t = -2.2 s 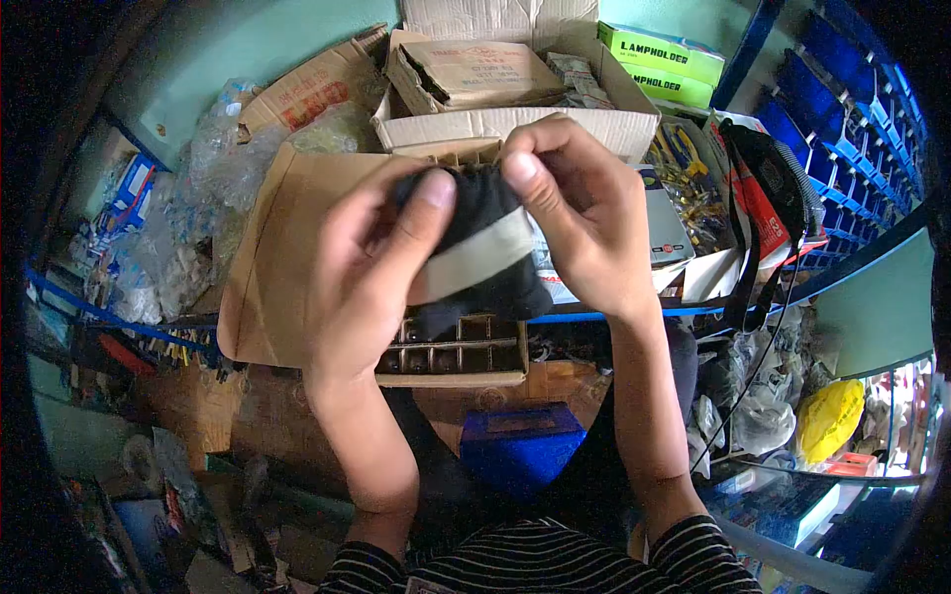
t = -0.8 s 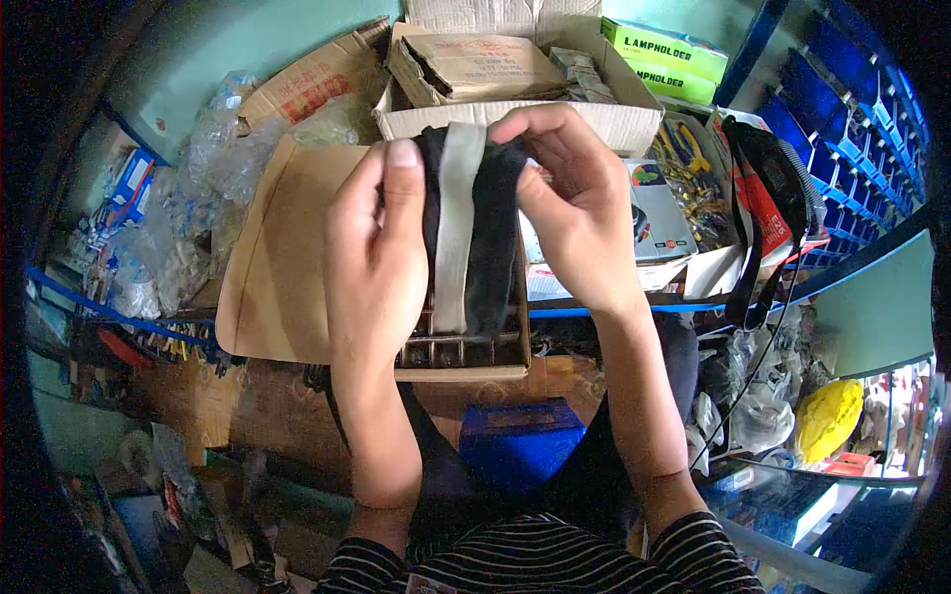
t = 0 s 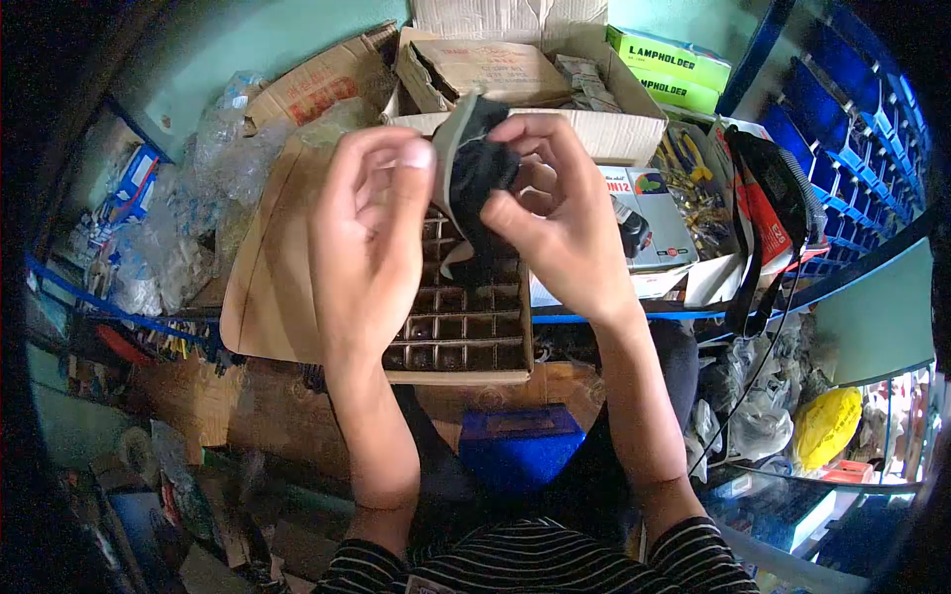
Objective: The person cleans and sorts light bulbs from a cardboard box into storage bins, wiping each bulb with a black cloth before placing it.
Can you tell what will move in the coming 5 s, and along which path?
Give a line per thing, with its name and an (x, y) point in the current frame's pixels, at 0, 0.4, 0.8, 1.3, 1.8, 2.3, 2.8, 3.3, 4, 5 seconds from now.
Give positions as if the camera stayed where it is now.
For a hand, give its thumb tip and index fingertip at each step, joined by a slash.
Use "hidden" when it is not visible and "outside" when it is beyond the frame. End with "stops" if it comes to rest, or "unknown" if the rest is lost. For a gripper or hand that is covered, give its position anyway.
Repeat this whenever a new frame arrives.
black cloth: (478, 178) (422, 182) (412, 210) (468, 179) (564, 174) (550, 138) (604, 83) (607, 126) (698, 264) (660, 214)
small clear bulb with brass base: hidden hidden (474, 190) (449, 189) (494, 70) hidden hidden hidden hidden hidden
left hand: (420, 143)/(422, 143) (320, 143)/(339, 136) (315, 137)/(338, 139) (468, 197)/(442, 183) (511, 73)/(476, 45) (724, 210)/(727, 200) (605, 102)/(582, 77) (674, 229)/(693, 207) (746, 327)/(756, 288) (729, 77)/(699, 70)
right hand: (487, 198)/(502, 135) (517, 148)/(518, 107) (488, 162)/(474, 150) (482, 167)/(485, 156) (615, 131)/(590, 119) (589, 173)/(543, 154) (642, 131)/(612, 100) (582, 149)/(580, 127) (665, 253)/(664, 227) (630, 161)/(635, 114)

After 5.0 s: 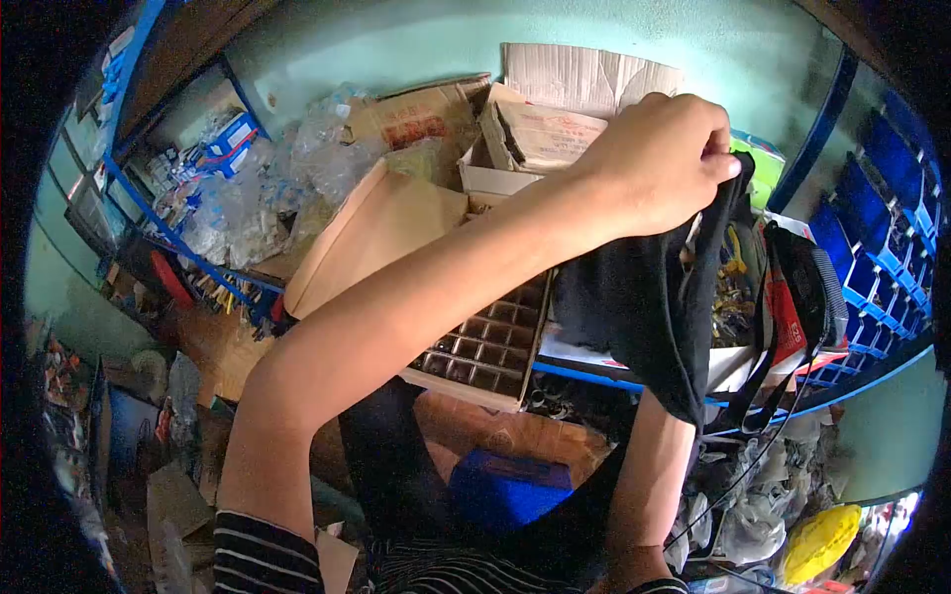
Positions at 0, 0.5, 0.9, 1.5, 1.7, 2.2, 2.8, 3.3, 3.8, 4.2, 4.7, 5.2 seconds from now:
black cloth: (654, 290) (670, 267) (651, 275) (640, 300) (663, 305) (611, 308) (601, 299) (558, 276) (549, 302) (554, 267) (568, 299) (557, 306)
left hand: (730, 172)/(707, 165) (485, 247)/(481, 240) (475, 268)/(469, 259) (583, 209)/(588, 203) (525, 222)/(532, 211) (515, 280)/(530, 248) (548, 280)/(539, 237) (524, 304)/(525, 248) (476, 250)/(490, 224) (502, 276)/(519, 264) (504, 277)/(515, 247) (472, 253)/(480, 239)
right hand: (637, 241)/(653, 201) (650, 252)/(678, 215) (648, 247)/(667, 216) (613, 253)/(612, 241) (624, 235)/(612, 236) (590, 252)/(577, 254) (565, 236)/(563, 221) (539, 255)/(547, 214) (564, 293)/(553, 254) (538, 275)/(543, 216) (536, 267)/(545, 253) (529, 296)/(533, 266)

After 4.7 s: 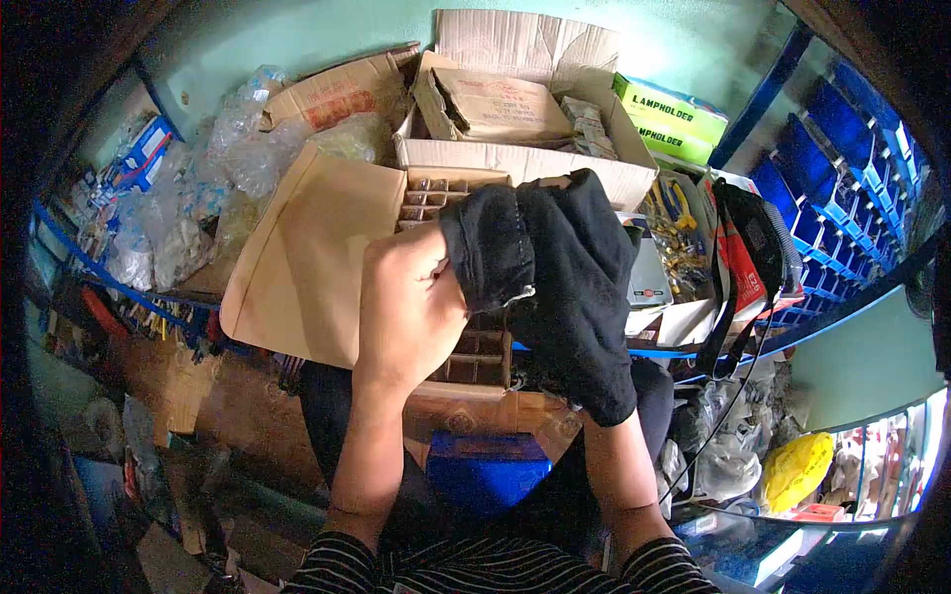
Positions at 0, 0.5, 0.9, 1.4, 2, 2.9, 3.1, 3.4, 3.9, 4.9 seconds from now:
black cloth: (557, 275) (539, 284) (548, 287) (552, 281) (563, 273) (683, 268) (626, 301) (639, 301) (719, 264) (651, 246)
small clear bulb with brass base: hidden hidden hidden hidden (532, 184) (715, 159) hidden hidden hidden hidden
left hand: (478, 258)/(488, 222) (436, 234)/(443, 218) (459, 237)/(452, 192) (446, 227)/(448, 188) (408, 229)/(407, 175) (721, 154)/(711, 141) (729, 272)/(728, 266) (730, 252)/(737, 244) (415, 209)/(406, 199) (504, 157)/(497, 151)
right hand: (519, 244)/(529, 227) (509, 277)/(511, 242) (511, 264)/(518, 229) (507, 261)/(519, 209) (533, 236)/(529, 186) (678, 245)/(681, 214) (605, 258)/(624, 222) (629, 230)/(645, 205) (685, 207)/(704, 178) (619, 219)/(607, 187)

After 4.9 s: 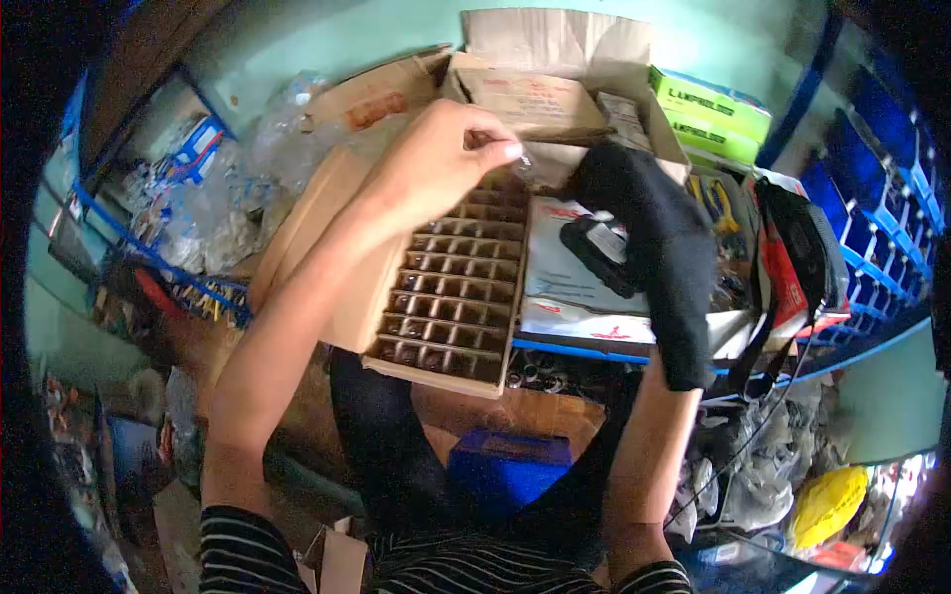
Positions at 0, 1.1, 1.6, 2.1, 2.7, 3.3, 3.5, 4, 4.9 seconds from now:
black cloth: (657, 245) (673, 242) (624, 274) (630, 267) (628, 262) (619, 258) (625, 268) (637, 262) (641, 251)
small clear bulb with brass base: (525, 166) hidden hidden hidden (582, 168) hidden hidden hidden (597, 112)
left hand: (506, 153)/(502, 148) (339, 411)/(337, 414) (594, 179)/(603, 150) (596, 154)/(574, 176) (582, 130)/(569, 168) (564, 154)/(540, 177) (580, 159)/(553, 190) (595, 158)/(587, 150) (584, 93)/(589, 94)
right hand: (621, 214)/(606, 180) (625, 223)/(648, 201) (579, 223)/(588, 191) (574, 218)/(589, 226) (589, 210)/(579, 181) (575, 203)/(588, 187) (580, 202)/(585, 191) (616, 181)/(617, 146) (587, 215)/(597, 171)

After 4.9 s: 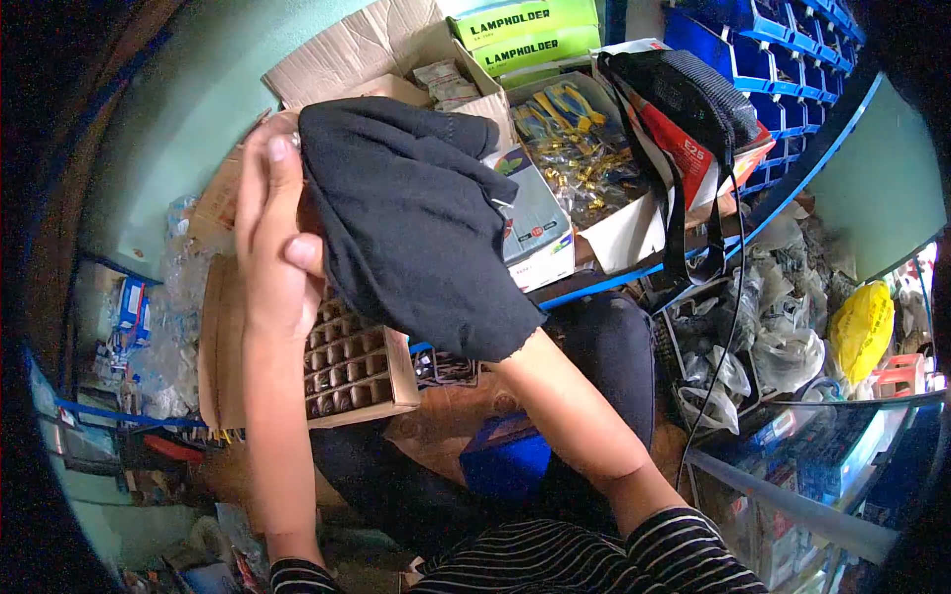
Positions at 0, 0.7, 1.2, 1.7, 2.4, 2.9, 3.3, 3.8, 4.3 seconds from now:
black cloth: (413, 226) (434, 199) (450, 206) (485, 192) (727, 144) (541, 177) (510, 193) (351, 264) (463, 161)
small clear bulb with brass base: (296, 141) (295, 157) (347, 135) (407, 116) hidden hidden hidden hidden hidden
left hand: (274, 137)/(301, 121) (320, 162)/(310, 145) (342, 134)/(367, 197) (370, 97)/(389, 133) (522, 126)/(507, 93) (299, 272)/(296, 258) (270, 259)/(266, 257) (236, 274)/(247, 254) (440, 307)/(461, 276)
right hand: (328, 235)/(327, 187) (374, 209)/(365, 193) (388, 202)/(391, 192) (419, 175)/(419, 144) (626, 114)/(634, 82) (586, 128)/(596, 97) (551, 140)/(560, 106) (310, 255)/(304, 214) (422, 153)/(427, 134)

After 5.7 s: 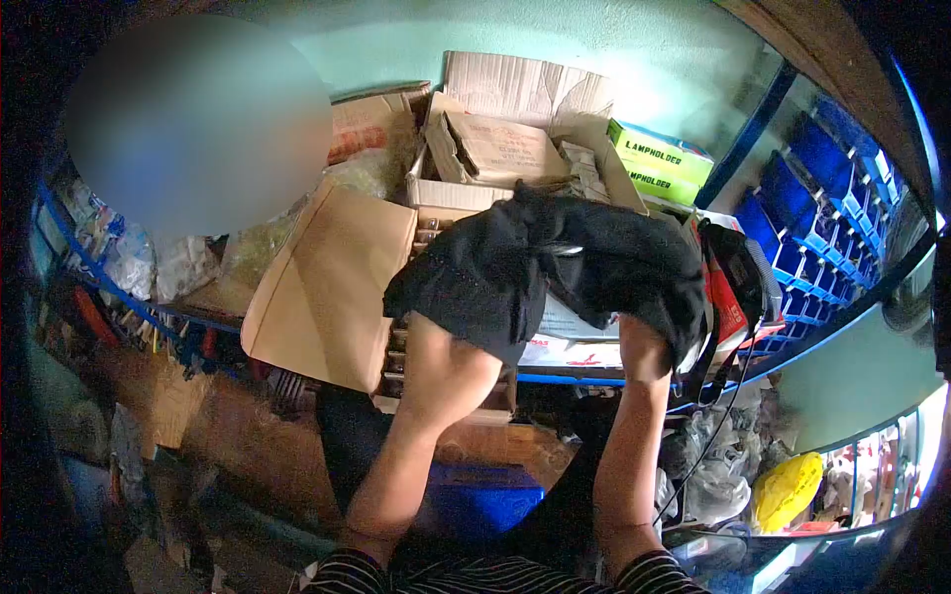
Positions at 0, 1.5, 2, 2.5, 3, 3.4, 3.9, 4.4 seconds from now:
black cloth: (550, 267) (525, 287) (538, 286) (517, 302) (532, 299) (520, 303) (491, 312) (502, 315)
left hand: (515, 292)/(509, 247) (501, 311)/(506, 278) (482, 305)/(474, 257) (489, 308)/(483, 267) (501, 317)/(505, 291) (493, 332)/(490, 294) (468, 294)/(455, 243) (487, 328)/(470, 267)
right hand: (617, 281)/(629, 253) (557, 327)/(562, 279) (588, 301)/(603, 255) (538, 328)/(542, 288) (546, 314)/(547, 272) (552, 312)/(554, 269) (527, 323)/(527, 277) (503, 332)/(502, 286)

